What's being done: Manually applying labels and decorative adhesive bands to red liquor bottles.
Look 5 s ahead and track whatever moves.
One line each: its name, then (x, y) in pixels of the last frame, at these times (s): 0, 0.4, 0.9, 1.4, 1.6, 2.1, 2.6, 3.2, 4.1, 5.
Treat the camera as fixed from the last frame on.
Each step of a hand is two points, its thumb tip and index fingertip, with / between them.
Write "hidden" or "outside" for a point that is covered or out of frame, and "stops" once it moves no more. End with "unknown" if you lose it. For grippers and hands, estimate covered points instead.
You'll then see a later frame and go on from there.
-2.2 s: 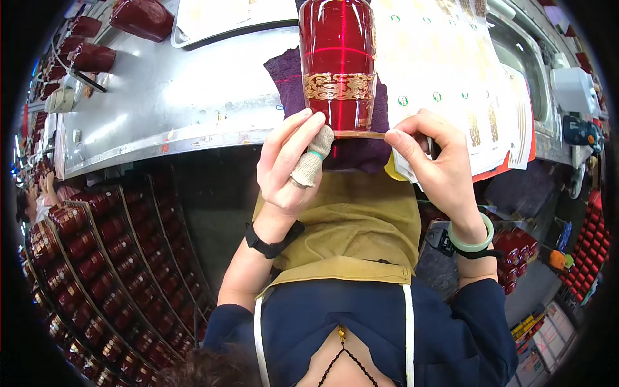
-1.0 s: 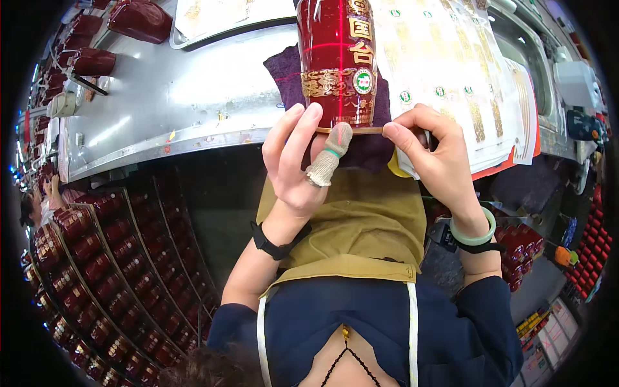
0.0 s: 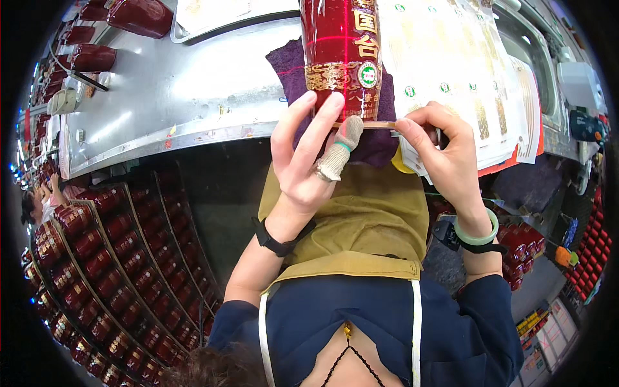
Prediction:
thin gold band: (368, 125) (356, 126) (368, 124) (358, 126) (368, 125) (359, 126) (351, 125) (363, 124) (347, 125) (345, 126)
dark green scraper card: (438, 137) (438, 142) (432, 137) (427, 138) (425, 136) (428, 139) (426, 138) (426, 137) (414, 133) (402, 128)
left hand: (340, 123)/(335, 105) (326, 123)/(315, 104) (342, 122)/(338, 105) (329, 123)/(317, 103) (346, 125)/(334, 109) (327, 125)/(320, 105) (319, 121)/(314, 109) (341, 119)/(332, 100) (320, 120)/(315, 106) (323, 124)/(317, 111)
right hand: (401, 126)/(405, 128) (394, 129)/(403, 132) (389, 125)/(396, 128) (384, 125)/(390, 127) (382, 125)/(389, 126) (385, 127)/(391, 129) (382, 127)/(388, 129) (381, 124)/(387, 126) (370, 125)/(381, 126) (358, 119)/(377, 123)

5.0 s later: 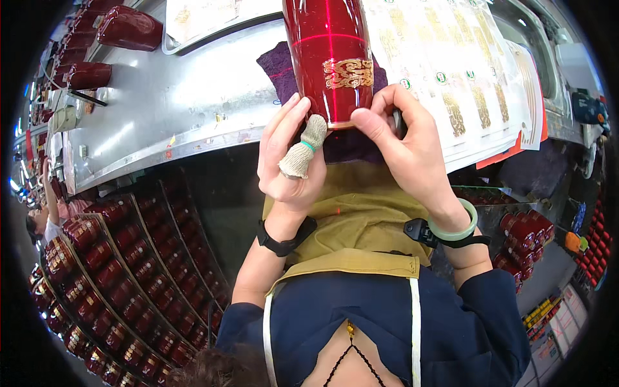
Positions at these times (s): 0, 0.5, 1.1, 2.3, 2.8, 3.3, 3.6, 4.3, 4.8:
dark green scraper card: (399, 123) (396, 121) (398, 122) (374, 142) (362, 144) (366, 141) (383, 131) (375, 145) (410, 104)
left hand: (318, 124)/(310, 112) (316, 124)/(310, 111) (319, 123)/(313, 112) (318, 117)/(303, 99) (328, 120)/(325, 104) (304, 117)/(303, 102) (313, 120)/(309, 105) (325, 128)/(306, 107) (238, 26)/(227, 8)
right hand: (352, 117)/(372, 119) (343, 117)/(373, 120) (355, 109)/(370, 118) (375, 111)/(378, 109) (369, 115)/(370, 114) (372, 113)/(375, 113) (391, 99)/(392, 99) (387, 105)/(389, 109) (425, 85)/(414, 84)

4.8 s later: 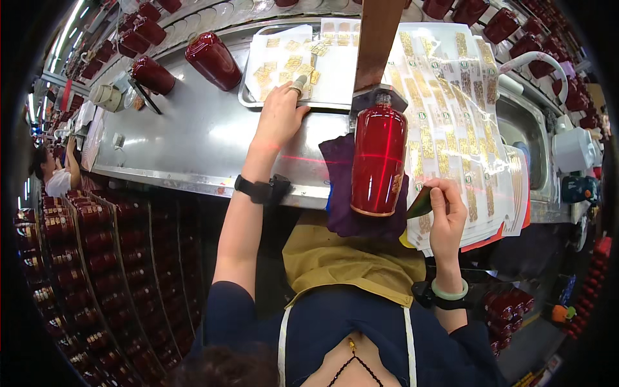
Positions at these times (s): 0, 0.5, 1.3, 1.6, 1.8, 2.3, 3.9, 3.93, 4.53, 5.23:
dark green scraper card: (420, 202) (398, 203) (432, 209) (420, 153) (419, 158) (419, 159) (413, 178) (415, 172) (395, 194) (395, 194)
square gold character label: hidden (304, 92) (387, 146) (384, 147) (383, 154) (382, 150) stops
left hand: (307, 104)/(302, 85) (296, 104)/(301, 91) (389, 170)/(385, 121) (381, 147)/(355, 109) (378, 147)/(356, 112) (370, 140)/(355, 113) (371, 141)/(355, 113) (371, 142)/(356, 114) (378, 149)/(362, 119) (380, 150)/(363, 118)
right hand: (433, 190)/(426, 188) (379, 213)/(367, 191) (400, 196)/(415, 173) (394, 141)/(406, 118) (388, 146)/(402, 119) (389, 145)/(401, 120) (408, 144)/(414, 122) (411, 147)/(417, 125) (398, 176)/(400, 166) (396, 177)/(401, 170)

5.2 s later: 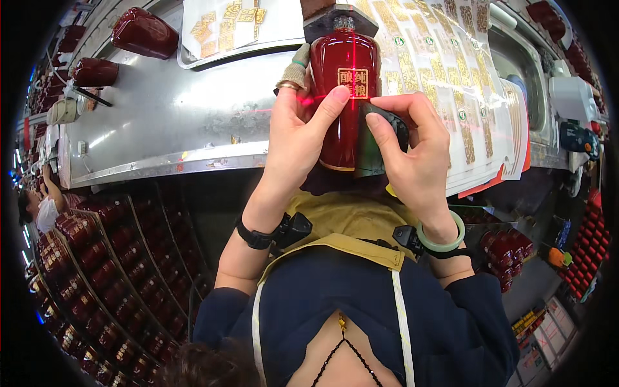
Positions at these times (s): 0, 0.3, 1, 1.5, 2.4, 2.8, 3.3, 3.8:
red bottle with gold decoration: (344, 100) (346, 99) (347, 100) (346, 100) (345, 100) (345, 99) (347, 99) (362, 103)
thin gold band: (339, 167) (347, 168) (347, 169) (347, 169) (345, 171) (344, 172) (349, 172) (359, 180)
dark green scraper card: (374, 141) (412, 100) (396, 79) (397, 79) (348, 98) (348, 143) (344, 154) (356, 17)
square gold character label: (353, 83) (351, 83) (353, 83) (354, 83) (350, 82) (351, 85) (354, 85) (370, 87)
left hand: (346, 88)/(321, 50) (299, 68)/(298, 50) (340, 84)/(315, 50) (347, 86)/(322, 52) (255, 63)/(285, 51) (340, 60)/(320, 36) (266, 58)/(308, 55) (247, 59)/(307, 55)
right hand: (372, 120)/(379, 109) (416, 82)/(409, 69) (364, 74)/(370, 71) (374, 69)/(374, 63) (373, 100)/(360, 102) (379, 132)/(366, 128) (362, 130)/(350, 127) (350, 42)/(348, 30)

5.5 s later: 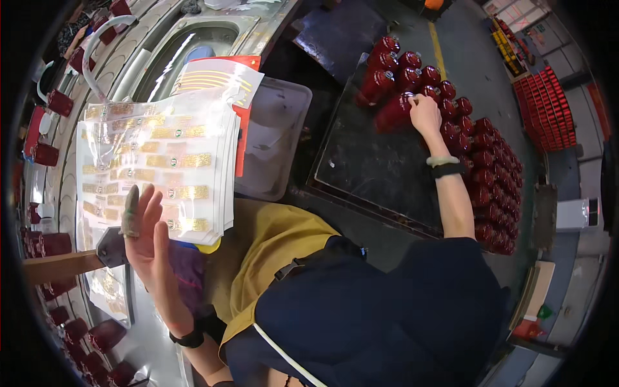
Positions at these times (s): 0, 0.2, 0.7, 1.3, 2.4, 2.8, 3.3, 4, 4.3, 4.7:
plain red bottle: (106, 335) (106, 335) (106, 335) (106, 332) (139, 333) stops
plain red bottle: hidden hidden hidden hidden hidden (52, 282) (47, 231) (136, 364) (158, 361) (138, 302)
plain red bottle: hidden hidden hidden hidden hidden hidden (29, 212) (87, 340) (111, 352) (117, 353)
left hand: (157, 221)/(137, 189) (157, 227)/(136, 199) (106, 288)/(99, 274) (99, 315)/(105, 338) (121, 348)/(109, 326) (59, 272)/(51, 284) (52, 224)/(43, 231) (139, 356)/(124, 362) (160, 357)/(146, 364) (137, 384)/(129, 373)
right hand: (410, 99)/(412, 100) (408, 92)/(412, 94) (343, 43)/(345, 39) (78, 105)/(70, 112) (75, 99)/(70, 98) (75, 91)/(72, 88) (61, 108)/(60, 103) (84, 332)/(79, 327) (112, 350)/(107, 347) (111, 348)/(101, 351)

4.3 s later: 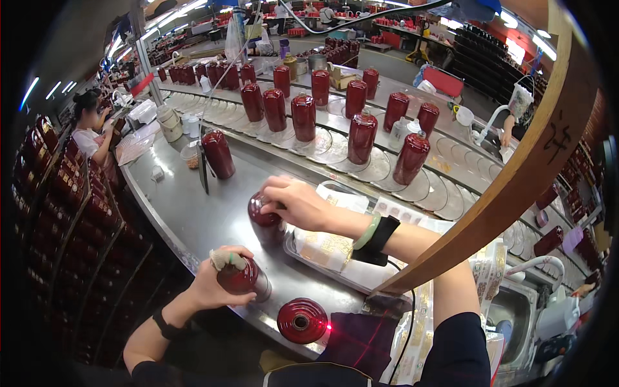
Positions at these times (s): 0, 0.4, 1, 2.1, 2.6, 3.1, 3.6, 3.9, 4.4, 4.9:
dark green scraper card: hidden (278, 198) hidden hidden hidden (351, 156) (486, 288) (431, 353) hidden hidden
plain red bottle: (242, 276) (319, 284) (319, 284) (319, 284) (319, 284) (319, 284) (329, 288) (322, 277) (238, 251) hidden
plain red bottle: (304, 118) (304, 118) (356, 138) (363, 138) (248, 165) (238, 184) (238, 193) (238, 193) (238, 193) hidden
plain red bottle: (362, 138) (362, 138) (417, 161) (436, 175) (289, 182) (282, 192) (282, 192) (282, 192) (282, 192) hidden
left hand: (252, 296)/(243, 266) (225, 270)/(235, 237) (380, 135)/(365, 107) (373, 133)/(360, 96) (250, 167)/(235, 134) (249, 192)/(234, 164) (298, 295)/(333, 270) (304, 288)/(320, 257) (261, 271)/(244, 250) (314, 298)/(312, 273)
right hand: (265, 210)/(270, 200) (267, 206)/(265, 184) (425, 159)/(436, 134) (440, 182)/(452, 161) (299, 193)/(299, 165) (340, 168)/(343, 153) (466, 280)/(470, 272) (400, 348)/(413, 335) (295, 322)/(310, 312) (252, 264)/(264, 259)

